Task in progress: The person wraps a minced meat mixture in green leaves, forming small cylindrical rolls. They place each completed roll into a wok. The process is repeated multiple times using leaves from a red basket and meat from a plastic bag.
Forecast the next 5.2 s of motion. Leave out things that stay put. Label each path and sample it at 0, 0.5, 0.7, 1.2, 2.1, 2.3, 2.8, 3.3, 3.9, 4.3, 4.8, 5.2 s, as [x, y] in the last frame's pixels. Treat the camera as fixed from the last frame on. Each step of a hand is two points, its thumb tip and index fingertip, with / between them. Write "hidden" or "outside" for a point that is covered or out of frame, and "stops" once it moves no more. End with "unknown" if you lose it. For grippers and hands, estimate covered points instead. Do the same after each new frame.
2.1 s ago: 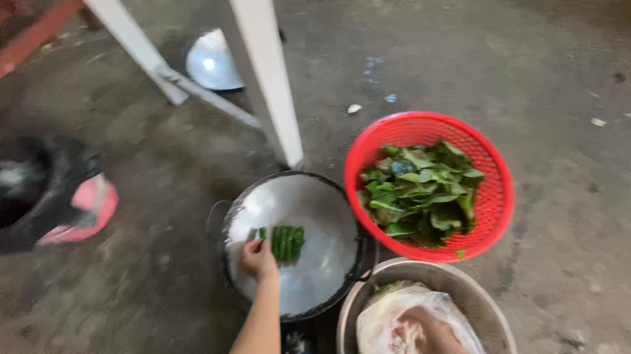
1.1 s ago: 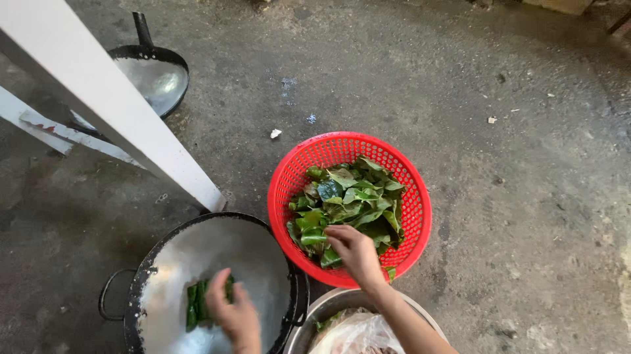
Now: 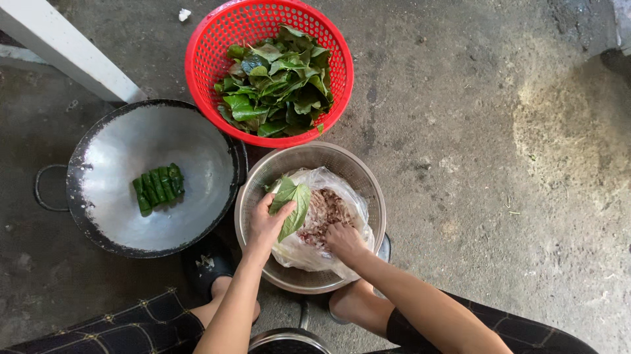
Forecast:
green wrapping leaf: [291, 206] [298, 219] [297, 217] [307, 225] [301, 226] [301, 226] [303, 229] [298, 231] [297, 233] [296, 232] [291, 223] [286, 227]
pinch of minced meat: hidden hidden hidden [307, 212] [298, 215] [297, 218] [298, 216] [294, 212] [290, 209] [288, 207] [285, 204] [281, 212]
left hand: [291, 202]/[285, 201] [300, 216]/[289, 211] [294, 217]/[284, 208] [304, 224]/[298, 204] [294, 211]/[299, 206] [284, 205]/[298, 202] [289, 211]/[301, 206] [296, 221]/[303, 210] [289, 213]/[297, 204] [287, 213]/[293, 205] [276, 208]/[289, 202] [296, 218]/[292, 209]
right hand: [329, 238]/[331, 240] [334, 248]/[340, 247] [339, 250]/[341, 247] [308, 213]/[306, 212] [300, 216]/[304, 206] [302, 213]/[299, 209] [302, 216]/[297, 206] [301, 220]/[295, 199] [293, 221]/[285, 205] [289, 221]/[288, 203] [299, 209]/[294, 195] [299, 216]/[297, 210]

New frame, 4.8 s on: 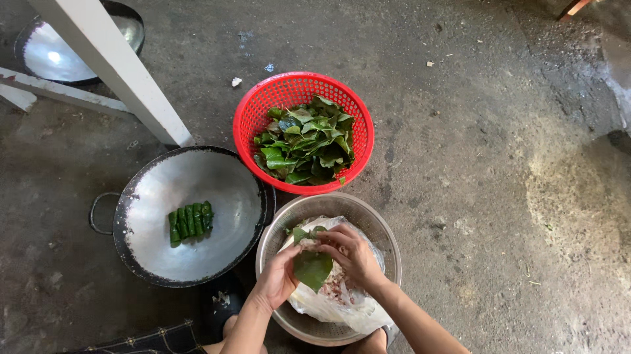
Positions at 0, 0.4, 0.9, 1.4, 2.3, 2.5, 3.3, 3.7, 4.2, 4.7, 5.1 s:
green wrapping leaf: [312, 262] [306, 264] [311, 261] [320, 260] [322, 235] [319, 233] [315, 229] [314, 227] [314, 230] [314, 231] [311, 240]
left hand: [299, 246]/[311, 242] [316, 257]/[313, 249] [298, 251]/[308, 242] [317, 259]/[299, 237] [312, 245]/[318, 232] [326, 251]/[315, 232] [315, 240]/[312, 226] [316, 240]/[312, 236] [317, 242]/[312, 234] [316, 241]/[312, 239] [318, 249]/[305, 234]
right hand: [321, 247]/[317, 235] [320, 255]/[318, 249] [318, 252]/[320, 230] [327, 246]/[331, 240] [326, 242]/[322, 239] [327, 239]/[320, 241] [322, 243]/[317, 235] [325, 237]/[320, 234] [323, 237]/[319, 239] [324, 236]/[320, 233] [321, 238]/[324, 229]

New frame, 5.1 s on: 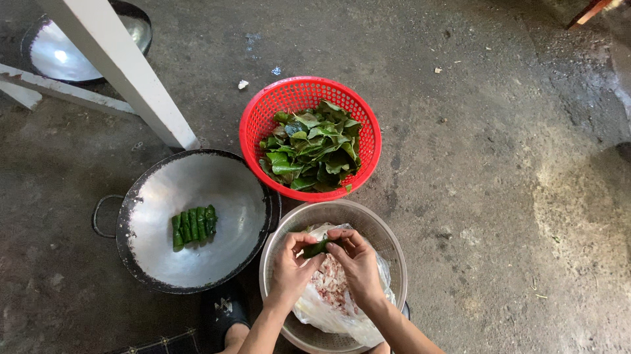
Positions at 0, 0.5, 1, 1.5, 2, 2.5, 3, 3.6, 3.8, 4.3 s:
green wrapping leaf: [317, 248] [192, 229] [176, 227] [169, 223] [170, 229] stops
green wrapping leaf: [283, 163] [283, 163] [283, 163] [283, 163] [285, 152] [311, 222] [314, 251] [319, 264] [323, 270] [330, 273]
pinch of minced meat: hidden hidden hidden hidden hidden hidden hidden [353, 274] [333, 255] [324, 254]
left hand: [324, 257]/[312, 242] [201, 221]/[199, 222] [175, 232]/[175, 229] [183, 226]/[162, 216] [254, 211]/[243, 198] [313, 228]/[300, 211] [319, 251]/[307, 243] [314, 264]/[310, 255] [318, 273]/[307, 254] [325, 260]/[330, 251]
right hand: [328, 246]/[331, 237] [325, 233]/[325, 219] [341, 259]/[339, 249] [336, 181]/[335, 175] [281, 175]/[281, 163] [327, 215]/[333, 205] [356, 294]/[357, 290] [349, 274]/[349, 270] [333, 262]/[335, 256] [328, 259]/[325, 251]

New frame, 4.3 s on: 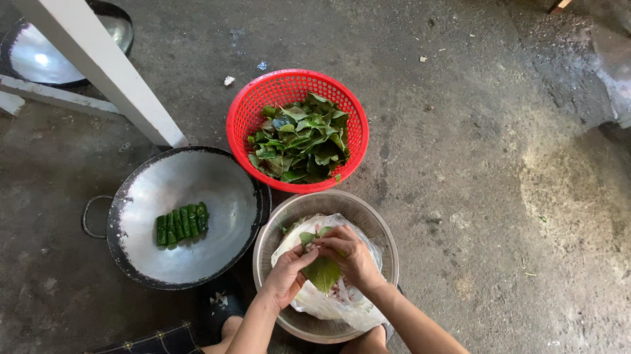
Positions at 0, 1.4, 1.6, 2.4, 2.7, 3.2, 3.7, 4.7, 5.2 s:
green wrapping leaf: [320, 264] [308, 260] [310, 259] [317, 271] [318, 271] [316, 259] [316, 260] [315, 234] [310, 235]
left hand: [316, 251]/[321, 242] [312, 247]/[310, 239] [313, 248]/[311, 240] [312, 249]/[319, 246] [314, 248]/[322, 243] [309, 248]/[310, 233] [312, 247]/[312, 241] stops
right hand: [319, 250]/[315, 242] [330, 250]/[332, 248] [339, 243]/[337, 240] [318, 254]/[314, 243] [316, 253]/[313, 240] [336, 238]/[331, 221] [339, 259]/[317, 240] [322, 241]/[323, 237] [314, 242]/[319, 238]

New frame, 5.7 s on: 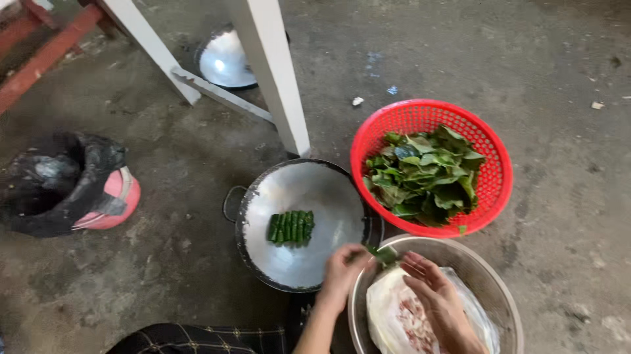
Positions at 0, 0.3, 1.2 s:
green wrapping leaf: [381, 255] [264, 217] hidden
left hand: [370, 256]/[368, 251] [265, 223]/[262, 223] unknown
right hand: [406, 280]/[408, 255] [414, 283]/[414, 267] [458, 222]/[449, 212]

